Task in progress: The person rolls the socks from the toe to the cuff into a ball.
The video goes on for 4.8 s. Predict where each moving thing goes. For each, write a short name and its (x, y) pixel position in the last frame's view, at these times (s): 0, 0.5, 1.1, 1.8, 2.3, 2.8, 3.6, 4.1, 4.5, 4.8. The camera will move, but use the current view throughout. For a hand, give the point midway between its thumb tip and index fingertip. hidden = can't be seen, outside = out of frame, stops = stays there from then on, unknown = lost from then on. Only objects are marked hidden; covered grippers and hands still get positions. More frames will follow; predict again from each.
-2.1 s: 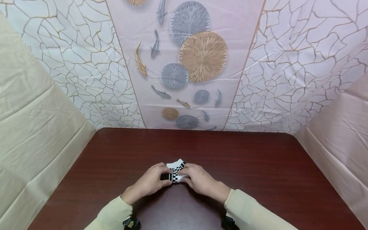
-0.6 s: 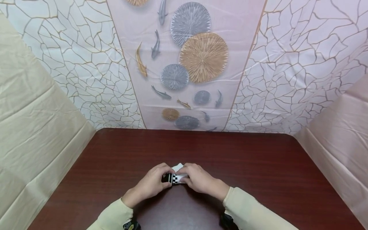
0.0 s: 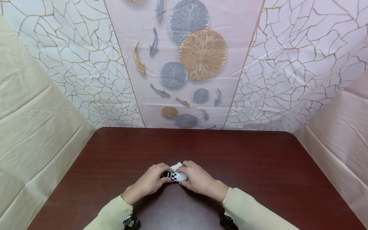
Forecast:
black and white checkered pair of socks: (175, 175) (174, 175) (176, 176) (175, 176) (174, 176) (174, 174) (174, 169) (176, 161) stops
left hand: (176, 175) (177, 174) (179, 177) (177, 175) (177, 176) (177, 174) (178, 166) (178, 157) stops
right hand: (181, 177) (182, 177) (183, 177) (179, 175) (179, 174) (179, 174) (179, 168) (179, 160) stops

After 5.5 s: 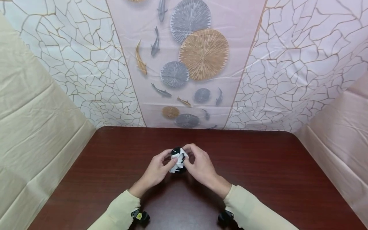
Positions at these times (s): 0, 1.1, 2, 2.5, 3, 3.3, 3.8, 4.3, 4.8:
black and white checkered pair of socks: (178, 160) (180, 160) (178, 162) (176, 165) (181, 167) (183, 169) (182, 166) stops
left hand: (181, 155) (185, 157) (183, 155) (180, 156) (186, 163) (188, 167) (187, 158) (188, 156) (186, 158)

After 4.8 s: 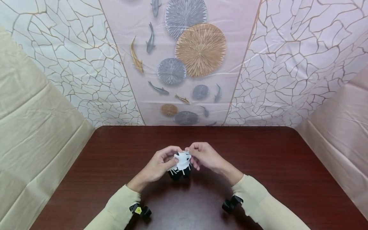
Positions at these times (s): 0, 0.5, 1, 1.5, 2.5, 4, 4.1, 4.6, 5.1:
black and white checkered pair of socks: (181, 164) (180, 162) (180, 163) (180, 160) (176, 155) (181, 155) (181, 155) (180, 158) (180, 160)
right hand: (190, 153) (191, 151) (186, 152) (190, 154) (184, 159) (190, 148) (191, 149) (192, 154) (187, 153)

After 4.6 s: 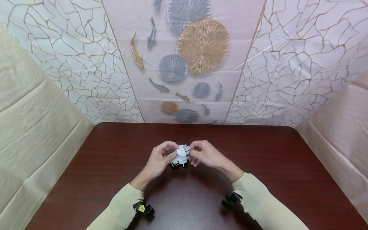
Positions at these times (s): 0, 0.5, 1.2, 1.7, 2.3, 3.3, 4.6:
black and white checkered pair of socks: (181, 157) (180, 159) (181, 152) (182, 133) (183, 132) (180, 137) (183, 149)
left hand: (182, 151) (181, 152) (184, 145) (190, 145) (184, 140) (168, 133) (178, 141)
right hand: (192, 153) (187, 152) (188, 149) (193, 136) (192, 137) (191, 140) (193, 145)

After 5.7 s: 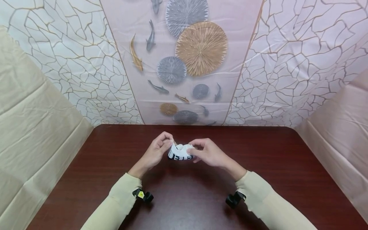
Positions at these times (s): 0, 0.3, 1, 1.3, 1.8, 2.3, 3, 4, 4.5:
black and white checkered pair of socks: (181, 151) (182, 152) (185, 152) (184, 152) (183, 153) (182, 152) (184, 158) (184, 152) (192, 150)
left hand: (176, 141) (177, 141) (188, 152) (184, 147) (183, 146) (187, 147) (191, 154) (188, 145) (190, 154)
right hand: (190, 150) (192, 149) (193, 148) (194, 147) (194, 146) (193, 147) (193, 147) (192, 147) (197, 139)

